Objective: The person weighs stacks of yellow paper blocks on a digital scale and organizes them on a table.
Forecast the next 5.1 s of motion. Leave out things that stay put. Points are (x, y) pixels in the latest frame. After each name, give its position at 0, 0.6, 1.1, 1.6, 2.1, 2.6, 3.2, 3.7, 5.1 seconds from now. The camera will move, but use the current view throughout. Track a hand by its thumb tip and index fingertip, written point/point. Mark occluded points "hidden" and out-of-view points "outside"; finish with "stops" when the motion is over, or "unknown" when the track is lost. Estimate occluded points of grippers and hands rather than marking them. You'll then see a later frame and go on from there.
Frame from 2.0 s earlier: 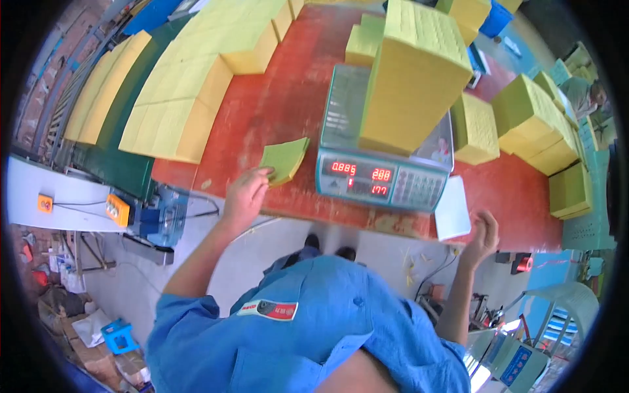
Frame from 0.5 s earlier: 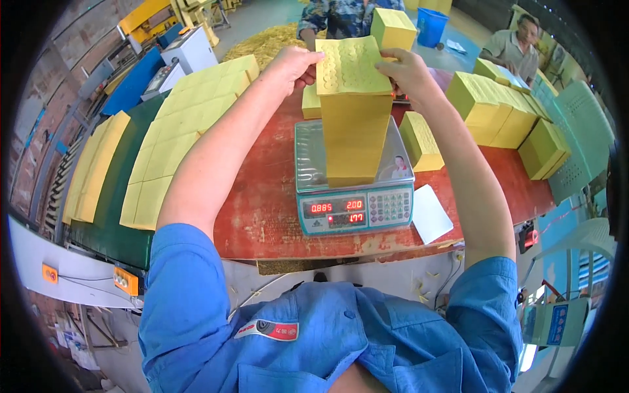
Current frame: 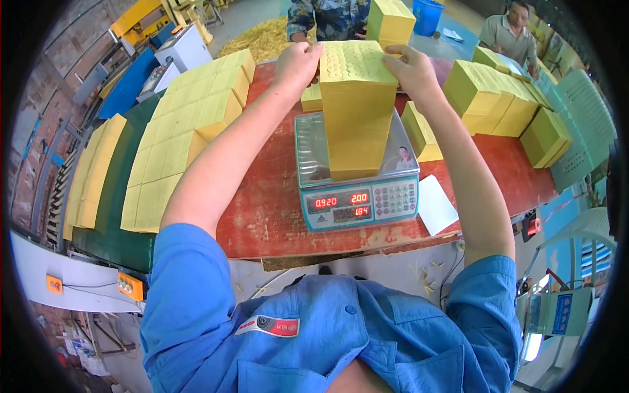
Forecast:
tall yellow paper stack: (358, 113) (358, 113) (358, 113) (358, 113) (358, 113) (350, 113) (360, 136) (416, 153) (541, 136)
left hand: (323, 45)/(318, 62) (247, 170)/(239, 161) (248, 240)/(240, 226) (246, 241)/(237, 225) (225, 175)/(223, 177) (332, 69)/(337, 87) (310, 95)/(322, 107) (356, 115)/(369, 127) (540, 119)/(525, 125)
right hand: (387, 59)/(389, 52) (454, 135)/(452, 126) (475, 196)/(475, 189) (474, 197)/(474, 192) (427, 139)/(419, 132) (379, 99)/(356, 104) (381, 192)/(374, 188) (419, 200)/(403, 188) (521, 178)/(528, 170)

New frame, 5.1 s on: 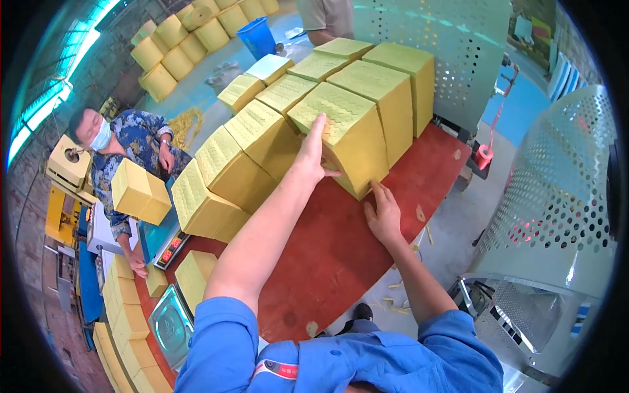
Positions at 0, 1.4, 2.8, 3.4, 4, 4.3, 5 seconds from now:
tall yellow paper stack: (342, 138) (338, 151) stops
yellow paper block: hidden (132, 328) outside (147, 336) (162, 332) stops
yellow paper block: (123, 303) (123, 303) (123, 303) (123, 303) (123, 303) (124, 301) (147, 308)
left hand: (322, 114)/(325, 131) (130, 326)/(129, 324) outside (143, 332)/(146, 317) (155, 362)/(166, 355) (122, 300)/(126, 301) (149, 308)/(136, 294)
right hand: (370, 205)/(375, 184) outside outside (144, 331)/(139, 322) (153, 342)/(140, 331) (181, 383)/(175, 377) (190, 381)/(186, 376)

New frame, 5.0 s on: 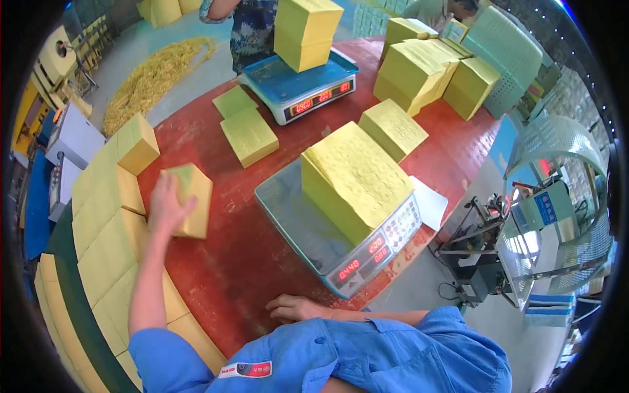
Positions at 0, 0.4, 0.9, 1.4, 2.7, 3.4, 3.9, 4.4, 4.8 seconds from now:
yellow paper block: (354, 182) (354, 182) (354, 182) (354, 182) (354, 182) (352, 209) (342, 209) (344, 198) (344, 198)
yellow paper block: (189, 200) (284, 338) (299, 361) (305, 367) (358, 153) (349, 159) (345, 158) (354, 141) (354, 141)
left hand: (192, 200)/(170, 174) (296, 356)/(297, 327) (286, 391)/(283, 360) (298, 381)/(289, 363) (320, 135)/(309, 134) (287, 143)/(283, 143) (301, 184)/(292, 171) (259, 332)/(234, 336) (264, 331)/(238, 334)
right hand: (282, 323)/(273, 316) (278, 315)/(262, 300) (301, 356)/(278, 338) (313, 358)/(293, 335) (363, 128)/(348, 138) (356, 135)/(340, 139) (375, 135)/(341, 134) (443, 169)/(439, 163) (442, 174)/(437, 169)

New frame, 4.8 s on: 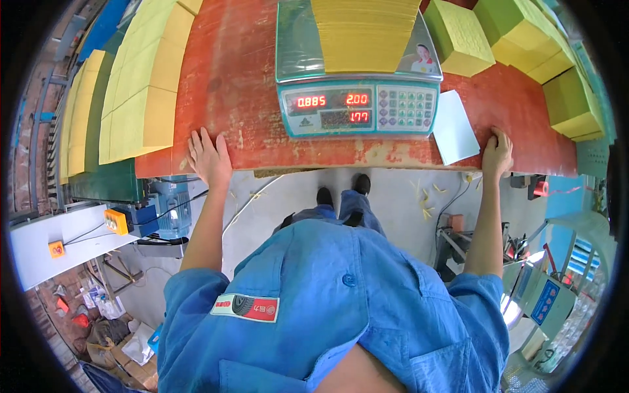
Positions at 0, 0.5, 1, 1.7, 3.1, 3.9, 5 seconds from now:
thin sheaf of yellow paper: hidden hidden outside outside (268, 159) (268, 47) outside
left hand: (220, 137)/(200, 129) (220, 134)/(203, 127) (239, 43)/(238, 35) outside (270, 197)/(268, 197) (188, 85)/(202, 77) outside
right hand: (496, 138)/(495, 130) (495, 137)/(494, 128) (493, 142)/(493, 133) (498, 150)/(499, 141) (321, 187)/(320, 172) (299, 99)/(306, 94) outside

